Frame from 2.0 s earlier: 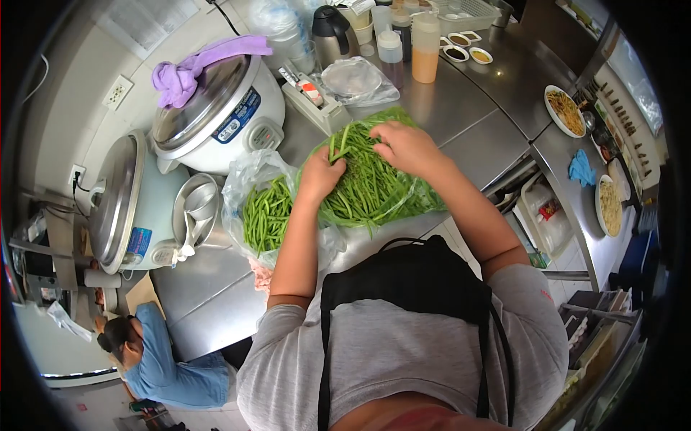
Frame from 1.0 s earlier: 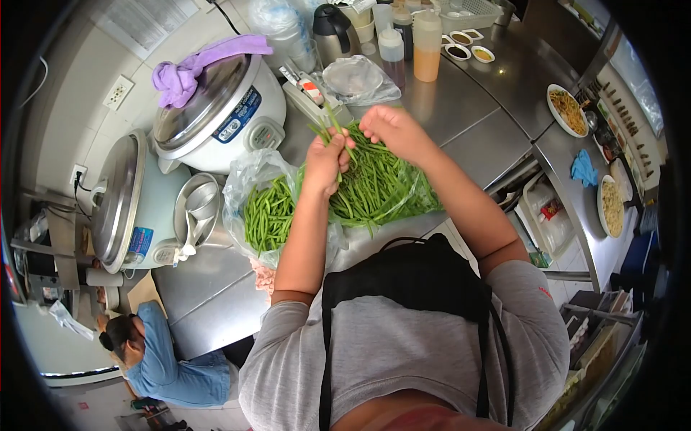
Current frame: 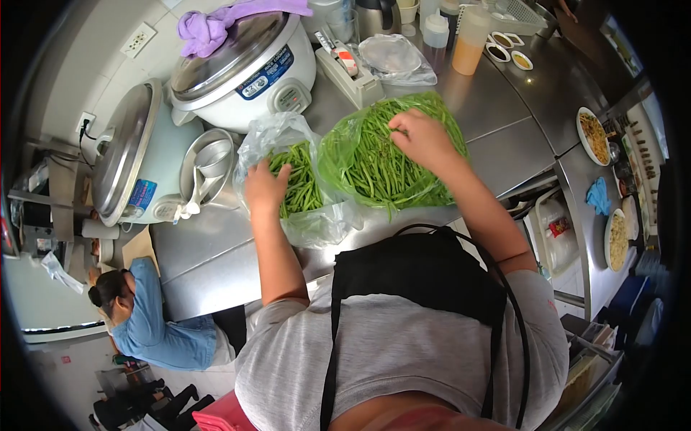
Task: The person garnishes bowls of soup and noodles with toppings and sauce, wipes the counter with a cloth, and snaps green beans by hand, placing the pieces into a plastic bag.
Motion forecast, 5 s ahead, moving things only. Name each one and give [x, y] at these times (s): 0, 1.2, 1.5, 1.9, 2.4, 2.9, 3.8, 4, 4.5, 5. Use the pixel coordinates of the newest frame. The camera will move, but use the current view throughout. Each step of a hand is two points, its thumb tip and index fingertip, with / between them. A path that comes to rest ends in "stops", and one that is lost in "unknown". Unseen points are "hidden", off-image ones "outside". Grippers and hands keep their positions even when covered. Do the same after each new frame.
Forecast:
green bean: hidden [371, 118] [374, 131] [278, 147] hidden hidden hidden hidden hidden hidden
short green bean: hidden [387, 223] [387, 223] [387, 223] [389, 189] [391, 149] hidden hidden hidden hidden
small bunch of green beans: hidden hidden hidden hidden hidden hidden hidden [398, 142] [356, 98] [351, 114]
left hand: [282, 165]/[271, 159] [374, 128]/[372, 129] [371, 126]/[370, 125] [288, 149]/[288, 148] [340, 155]/[341, 149] [378, 157]/[383, 157] [398, 158]/[389, 157] [394, 149]/[386, 149] [362, 104]/[360, 104] [347, 107]/[349, 108]
right hand: [394, 136]/[394, 129] [404, 125]/[402, 122] [392, 147]/[395, 147] [410, 138]/[406, 126] [386, 226]/[384, 224] [392, 149]/[390, 142] [416, 147]/[416, 145] [409, 138]/[412, 135] [411, 115]/[409, 113] [409, 116]/[403, 108]

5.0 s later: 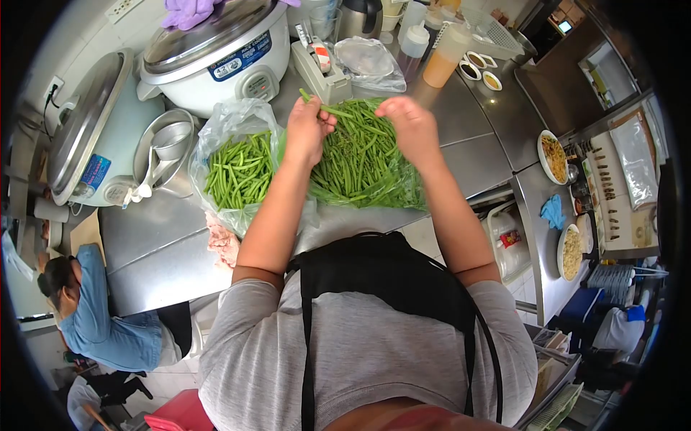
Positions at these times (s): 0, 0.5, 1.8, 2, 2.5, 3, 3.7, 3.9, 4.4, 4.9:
small bunch of green beans: [323, 107] [361, 115] [340, 98] [342, 111] [365, 103] [354, 117] [339, 98] [336, 95] [277, 103] hidden
left hand: [320, 99]/[322, 100] [370, 123]/[371, 116] [353, 96]/[359, 101] [355, 115]/[353, 120] [375, 108]/[374, 111] [363, 101]/[367, 116] [342, 89]/[350, 95] [333, 81]/[342, 86] [268, 82]/[276, 85] [263, 160]/[241, 141]
right hand: [382, 115]/[376, 107] [376, 113]/[377, 110] [374, 134]/[376, 135] [373, 139]/[373, 138] [382, 100]/[378, 103] [380, 106]/[380, 97] [372, 122]/[369, 122] [370, 127]/[367, 130] [389, 109]/[382, 102] [413, 143]/[408, 138]

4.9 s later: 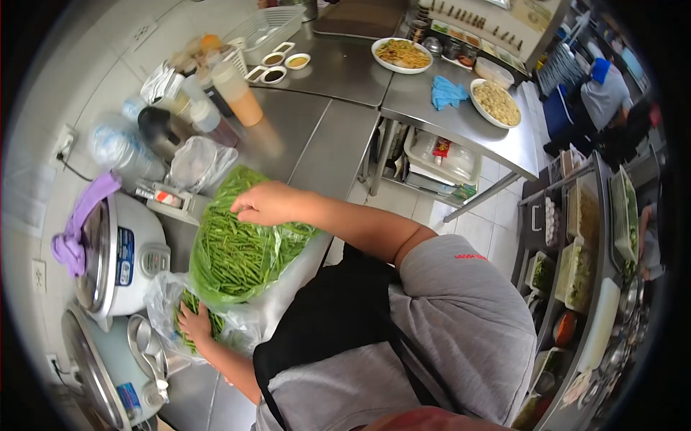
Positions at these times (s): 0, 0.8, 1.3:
blue cloth: [448, 93] [448, 93] [430, 108]
left hand: [202, 303]/[180, 303] [151, 306]/[139, 309] [314, 89]/[298, 84]
right hand: [241, 217]/[240, 213] [429, 91]/[442, 86] [441, 125]/[435, 116]

